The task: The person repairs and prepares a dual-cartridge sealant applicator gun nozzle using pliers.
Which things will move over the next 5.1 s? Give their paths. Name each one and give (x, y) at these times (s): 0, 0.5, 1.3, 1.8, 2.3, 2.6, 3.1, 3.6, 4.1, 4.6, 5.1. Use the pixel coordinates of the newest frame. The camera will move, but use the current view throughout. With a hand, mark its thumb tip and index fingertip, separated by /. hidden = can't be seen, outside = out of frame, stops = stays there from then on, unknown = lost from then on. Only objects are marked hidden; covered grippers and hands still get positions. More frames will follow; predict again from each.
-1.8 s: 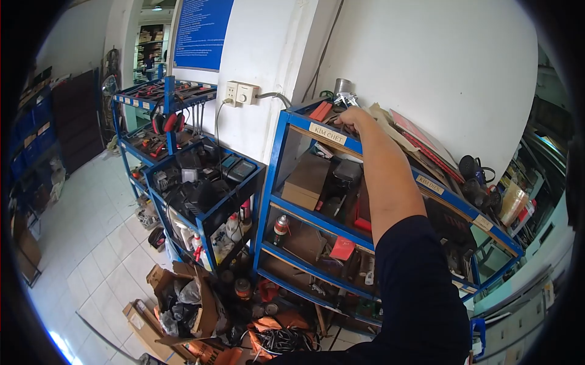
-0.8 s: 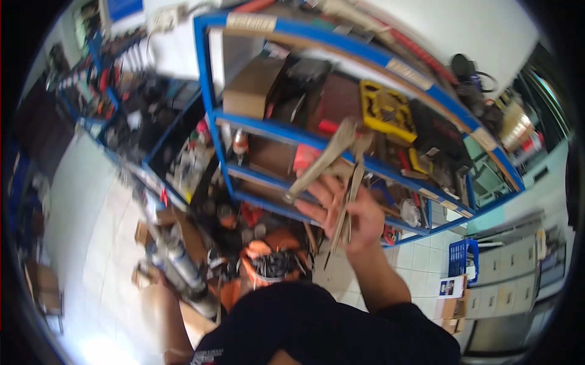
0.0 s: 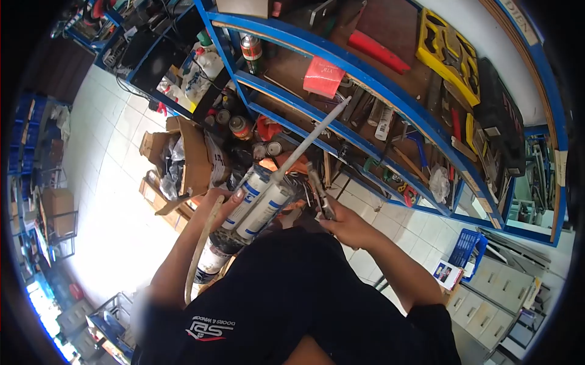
silver locking pliers: (319, 192) (324, 208) (332, 211) (327, 207) (321, 204) (343, 213) (393, 245) (323, 202) (260, 200) (238, 206) (247, 208)
dual-cartridge sealant gun with hose: (249, 212) (254, 214) (264, 221) (270, 225) (270, 224) (256, 225) (268, 226) (237, 237) (186, 245) (160, 222) (164, 219)
left hand: (243, 193)/(238, 204) (277, 212)/(256, 212) (290, 227)/(268, 215) (272, 213)/(262, 214) (258, 207)/(253, 206) (232, 200)/(241, 198) (250, 203)/(243, 206) (248, 209)/(243, 216) (206, 217)/(209, 225) (186, 212)/(189, 214) (190, 212)/(188, 218)
right hand: (320, 221)/(319, 193) (322, 228)/(332, 204) (333, 233)/(346, 229) (336, 222)/(339, 208) (321, 226)/(327, 202) (332, 231)/(334, 205) (391, 263)/(365, 244) (321, 223)/(324, 216) (265, 225)/(280, 213) (233, 232)/(252, 218) (243, 233)/(256, 224)

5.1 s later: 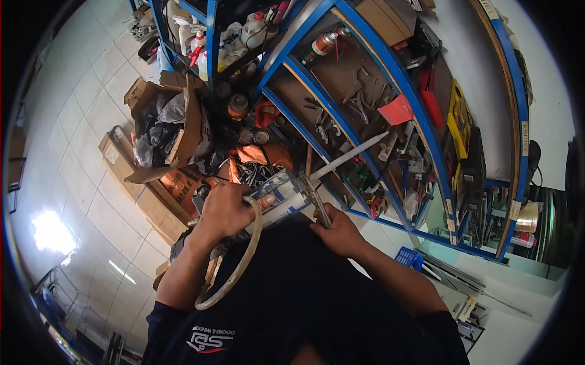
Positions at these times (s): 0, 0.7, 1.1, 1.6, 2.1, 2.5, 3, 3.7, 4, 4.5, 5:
silver locking pliers: (315, 201) (394, 168) (374, 219) (368, 244) (372, 246) (367, 250) (363, 258) (396, 228) (392, 226) (393, 227) (394, 232)
dual-cartridge sealant gun with hose: (263, 206) (269, 206) (277, 162) (362, 156) (374, 136) (369, 144) (371, 144) (391, 157) stops
left hand: (272, 199)/(245, 203) (272, 187)/(254, 195) (306, 135)/(293, 140) (393, 166)/(381, 155) (413, 148)/(406, 133) (406, 145)/(400, 131) (406, 145)/(402, 131) (402, 221)/(397, 219) (397, 206)/(392, 200) (402, 232)/(391, 212) (395, 254)/(402, 227)
right hand: (312, 225)/(319, 217) (376, 177)/(375, 173) (368, 223)/(366, 222) (365, 246)/(361, 248) (370, 248)/(363, 251) (363, 256)/(356, 254) (358, 260)/(355, 259) (382, 253)/(390, 249) (387, 251)/(396, 251) (393, 251)/(401, 249) (367, 264)/(365, 240)

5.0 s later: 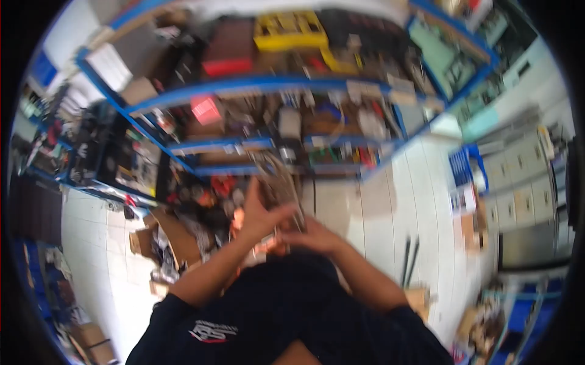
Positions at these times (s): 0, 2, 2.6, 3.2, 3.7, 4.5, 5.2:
dual-cartridge sealant gun with hose: (289, 119) (294, 138) (213, 261) (142, 338) outside hidden hidden
left hand: (292, 206)/(274, 176) (89, 102)/(85, 92) (204, 353)/(207, 350) (152, 357)/(147, 349) unknown
right hand: (282, 238)/(279, 215) (286, 136)/(293, 131) (209, 272)/(213, 257) (169, 347)/(151, 326) (115, 341)/(85, 321) (94, 285)/(103, 266) (81, 288)/(88, 288)

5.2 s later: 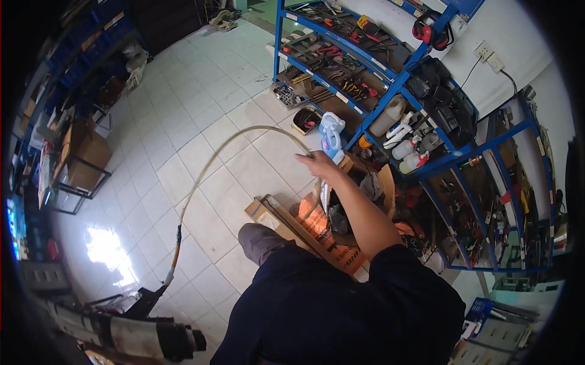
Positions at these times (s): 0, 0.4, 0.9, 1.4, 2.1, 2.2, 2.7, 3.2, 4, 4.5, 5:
dual-cartridge sealant gun with hose: (114, 331) (121, 156) (138, 67) (196, 16) outside outside outside outside outside outside outside
left hand: (85, 342)/(79, 315) (94, 136)/(117, 124) (125, 56)/(147, 52) (189, 3)/(207, 6) outside outside outside outside outside outside outside
right hand: (298, 153)/(305, 164) (162, 130)/(159, 121) (181, 77)/(181, 78) (225, 21)/(227, 20) (249, 17)/(252, 20) (253, 20)/(256, 23) (260, 39)/(263, 39) (245, 3)/(244, 2) outside outside outside

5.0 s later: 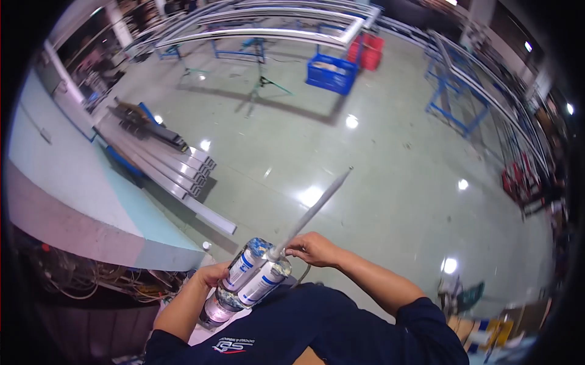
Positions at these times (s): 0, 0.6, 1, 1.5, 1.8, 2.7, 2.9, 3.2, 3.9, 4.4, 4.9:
dual-cartridge sealant gun with hose: (245, 283) (235, 75) (228, 42) (194, 36) (183, 36) (144, 44) (143, 45) (141, 43) (154, 32) (169, 23) (183, 18)
left hand: (225, 272)/(253, 265) (236, 102)/(237, 96) (232, 62)/(228, 60) (197, 50)/(197, 50) (184, 52)/(183, 52) (145, 54)/(146, 54) (143, 52)/(143, 52) (141, 51)/(141, 50) (152, 37)/(155, 36) (168, 25)/(170, 25) (181, 18)/(183, 20)
right hand: (287, 254)/(286, 250) (268, 59)/(262, 64) (251, 29)/(250, 35) (205, 24)/(207, 27) (195, 22)/(193, 27) (150, 35)/(150, 37) (148, 39)/(148, 40) (145, 36)/(145, 38) (159, 27)/(158, 29) (171, 16)/(172, 17) (196, 21)/(201, 20)

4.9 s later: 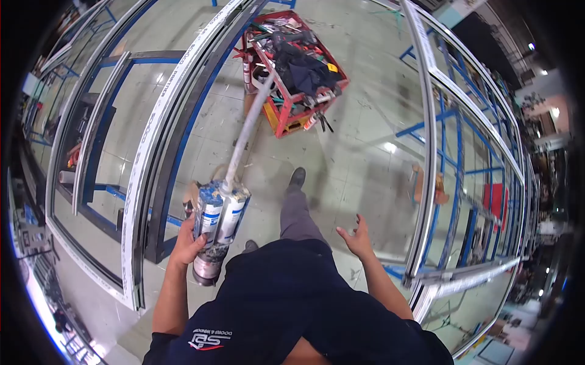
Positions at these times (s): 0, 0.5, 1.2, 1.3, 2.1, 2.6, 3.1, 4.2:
dual-cartridge sealant gun with hose: (216, 233) (236, 201) (216, 176) (216, 173) (218, 175) (223, 162) (223, 162) (217, 175)
left hand: (204, 239)/(214, 224) (234, 196)/(235, 201) (220, 174)/(213, 177) (219, 173)/(212, 175) (221, 171)/(216, 173) (284, 123)/(278, 111) (316, 118)/(309, 112) (218, 185)/(205, 181)
right hand: (337, 229)/(359, 214) (288, 99)/(295, 81) (299, 95)/(309, 79) (310, 96)/(322, 83) (305, 148)/(316, 135) (314, 147)/(317, 146) (324, 128)/(324, 139) (302, 105)/(311, 102)

